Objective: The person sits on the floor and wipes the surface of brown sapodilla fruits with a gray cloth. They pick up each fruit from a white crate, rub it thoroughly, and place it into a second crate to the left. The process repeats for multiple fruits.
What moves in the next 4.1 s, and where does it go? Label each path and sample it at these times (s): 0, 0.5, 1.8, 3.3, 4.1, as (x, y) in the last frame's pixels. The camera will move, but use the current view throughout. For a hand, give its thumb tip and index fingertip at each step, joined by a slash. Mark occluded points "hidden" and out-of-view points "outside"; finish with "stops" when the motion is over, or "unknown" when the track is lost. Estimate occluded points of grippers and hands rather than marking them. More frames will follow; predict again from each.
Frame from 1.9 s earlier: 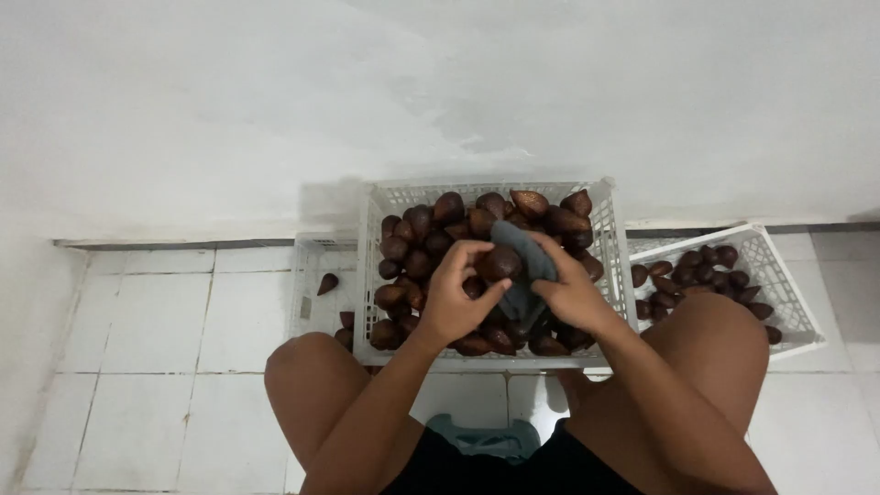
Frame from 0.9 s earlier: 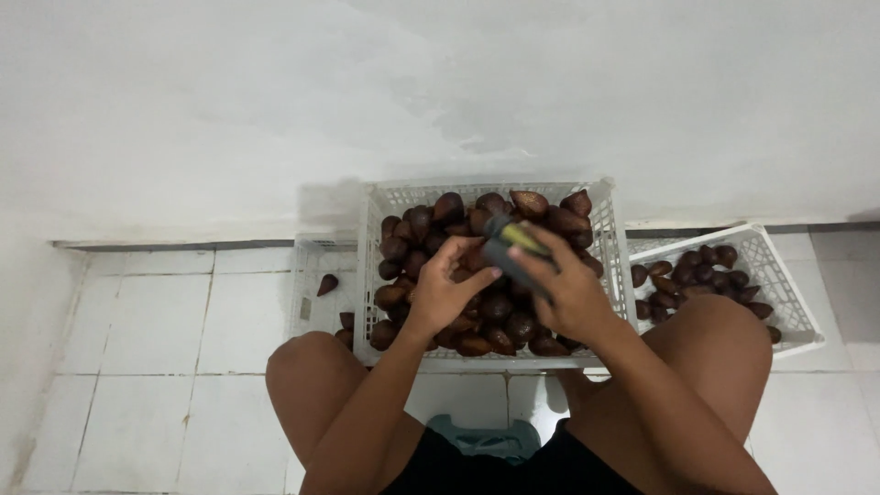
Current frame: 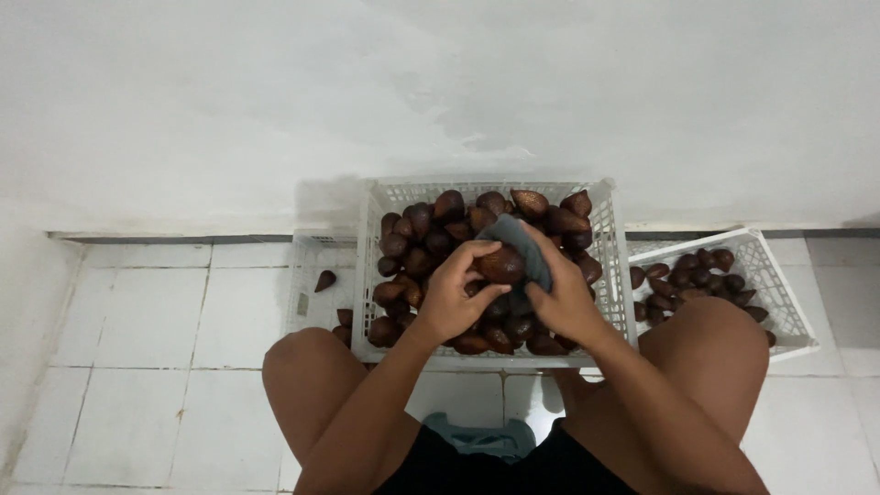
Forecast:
gray cloth: (524, 254) (506, 255) (509, 247) (526, 257) (541, 260)
dark brown fruit: (500, 265) (473, 256) (481, 273) (519, 279) (525, 280)
left hand: (507, 280)/(499, 244) (493, 266)/(478, 233) (512, 283)/(486, 230) (521, 299)/(526, 262) (523, 300)/(527, 268)
right hand: (533, 283)/(518, 222) (529, 279)/(502, 247) (538, 268)/(503, 251) (556, 241)/(534, 251) (563, 232)/(559, 257)

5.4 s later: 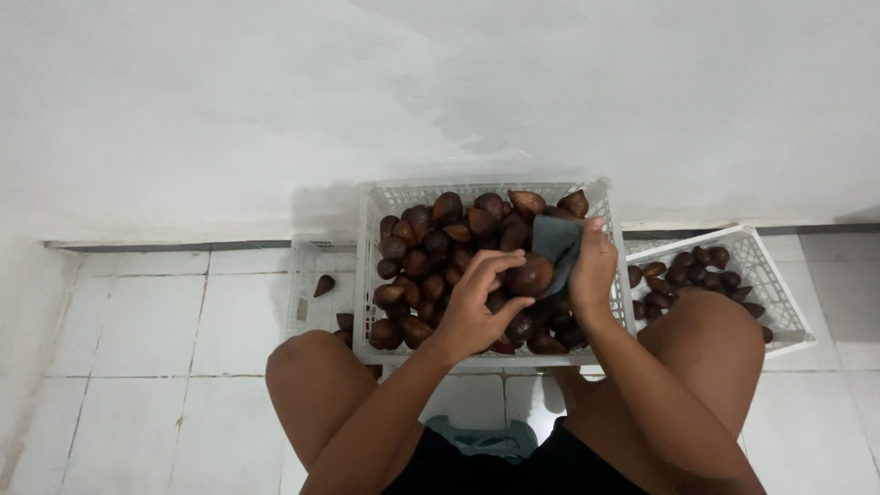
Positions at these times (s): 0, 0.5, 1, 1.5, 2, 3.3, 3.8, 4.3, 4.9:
gray cloth: (557, 249) (536, 257) (542, 247) (536, 250) (535, 251) (533, 255) (548, 239) (505, 256) (511, 260)
dark brown fruit: (528, 275) (527, 282) (524, 272) (522, 274) (521, 282) (521, 283) (495, 256) (480, 269) (483, 267)
left hand: (531, 297)/(524, 262) (531, 299)/(537, 271) (524, 292)/(528, 263) (523, 293)/(530, 263) (526, 296)/(535, 272) (526, 296)/(534, 272) (502, 275)/(493, 233) (504, 267)/(497, 242) (493, 260)/(491, 235)
right hand: (599, 221)/(579, 256) (558, 234)/(553, 256) (561, 226)/(555, 237) (543, 239)/(541, 246) (537, 241)/(535, 243) (542, 253)/(533, 243) (588, 218)/(567, 213) (499, 270)/(505, 227) (505, 275)/(512, 234)

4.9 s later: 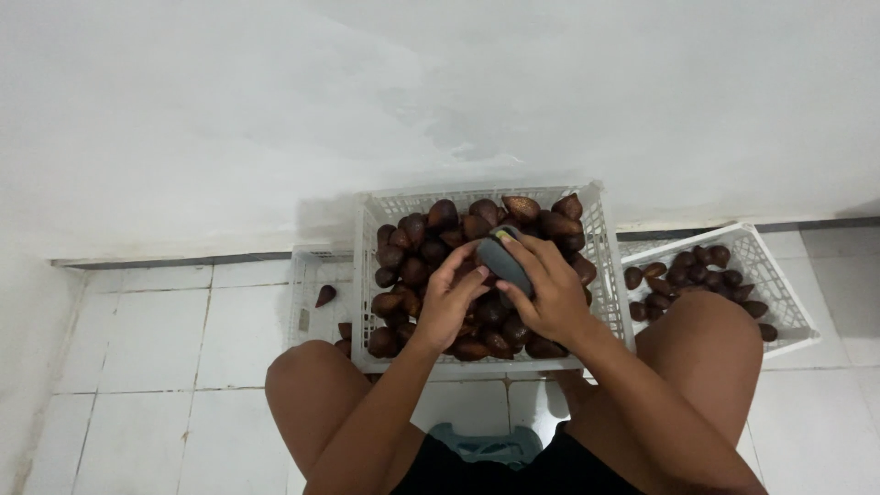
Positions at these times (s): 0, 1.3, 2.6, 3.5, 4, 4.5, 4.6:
gray cloth: (503, 264) (518, 270) (528, 265) (518, 273) (519, 272) (532, 262) (518, 269)
dark brown fruit: (477, 272) (507, 281) (506, 294) (512, 291) (502, 293) (510, 287) (509, 295)
left hand: (486, 265)/(485, 240) (518, 296)/(508, 262) (517, 291)/(508, 281) (519, 303)/(513, 279) (520, 303)/(503, 278) (512, 302)/(506, 277) (514, 305)/(512, 284)
right hand: (498, 280)/(504, 239) (545, 243)/(518, 250) (538, 294)/(529, 258) (537, 246)/(524, 272) (529, 276)/(515, 253) (568, 238)/(546, 244) (526, 261)/(512, 257)

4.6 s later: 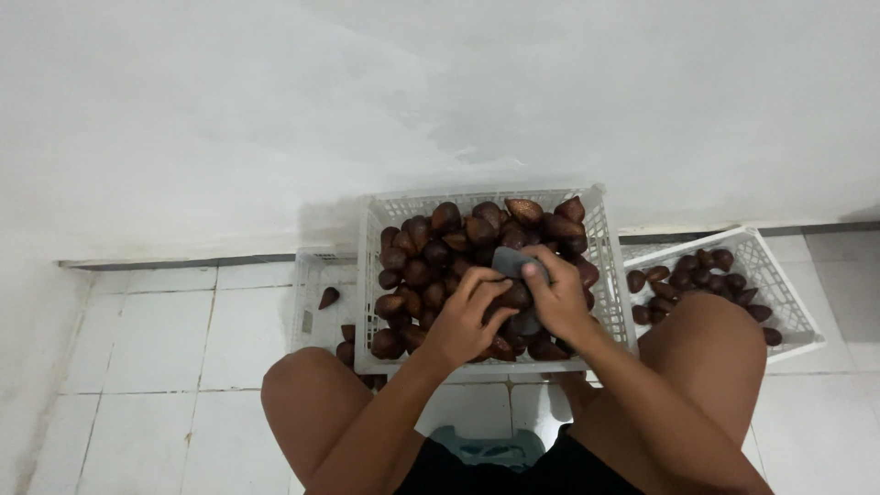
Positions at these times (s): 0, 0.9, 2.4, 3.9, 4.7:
gray cloth: (518, 268) (551, 256) (509, 286) (375, 382) (347, 367)
dark brown fruit: (510, 294) (511, 286) (477, 275) hidden hidden
left hand: (515, 304)/(513, 283) (519, 305)/(504, 270) (484, 290)/(468, 252) (196, 299)/(191, 285) (201, 306)/(191, 286)
right hand: (527, 260)/(513, 257) (591, 217)/(565, 233) (499, 264)/(499, 248) (349, 368)/(378, 358) (330, 347)/(361, 339)

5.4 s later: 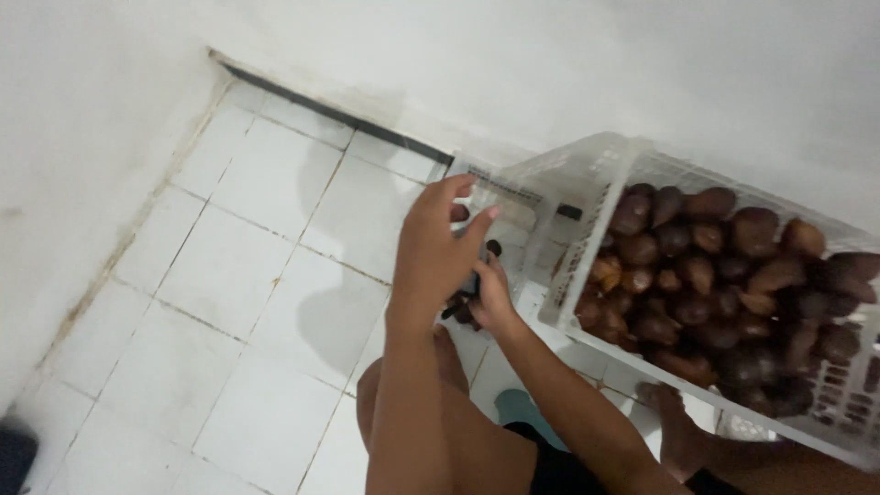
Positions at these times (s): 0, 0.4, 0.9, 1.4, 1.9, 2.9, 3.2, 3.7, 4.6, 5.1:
gray cloth: (473, 279) (533, 293) (708, 320) (780, 404) outside outside outside (844, 328) (808, 339) (802, 336)
reddish-brown fruit: (697, 272) (697, 272) (697, 272) (697, 272) (697, 272) (699, 275) (795, 291) (779, 314) (830, 306) (805, 316)
left hand: (497, 214)/(474, 181) (554, 230)/(525, 241) (715, 285)/(706, 265) (783, 364)/(748, 366) (702, 272)/(686, 271) (692, 280)/(701, 269) (778, 289)/(794, 266) (780, 324)/(785, 301) (821, 312)/(804, 271) (807, 294)/(816, 289)
right hand: (459, 248)/(480, 244) (542, 285)/(556, 223) (721, 336)/(733, 298) (795, 419)/(766, 388) outside outside outside (803, 356)/(871, 292) (823, 324)/(802, 314) (821, 325)/(804, 312)

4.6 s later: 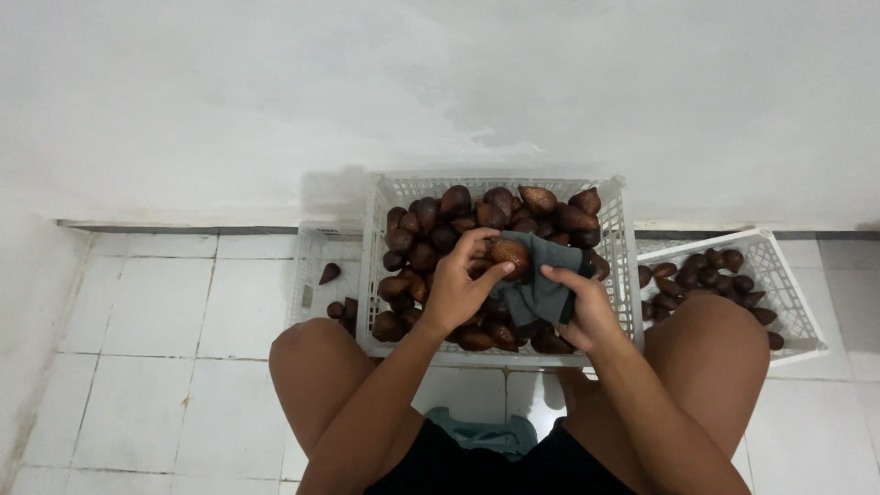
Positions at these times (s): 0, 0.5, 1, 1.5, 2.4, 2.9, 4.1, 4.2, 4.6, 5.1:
gray cloth: (545, 279) (541, 278) (541, 280) (541, 281) (515, 273) (549, 272) (514, 276) (514, 272) (552, 288) (568, 258)
reddish-brown fruit: (507, 256) (511, 267) (510, 269) (509, 270) (485, 259) (512, 259) (485, 269) (486, 271) (528, 274) (491, 244)
left hand: (509, 262)/(496, 233) (494, 252)/(503, 245) (491, 246)/(506, 245) (487, 254)/(502, 250) (506, 263)/(494, 252) (516, 277)/(514, 238) (504, 278)/(501, 262) (499, 282)/(494, 261) (518, 281)/(527, 267) (484, 247)/(486, 234)
right hand: (540, 265)/(541, 260) (536, 267)/(546, 256) (535, 270)/(547, 257) (533, 269)/(547, 257) (505, 299)/(512, 246) (557, 256)/(551, 258) (510, 307)/(502, 256) (513, 301)/(504, 249) (556, 264)/(543, 269) (556, 278)/(584, 228)

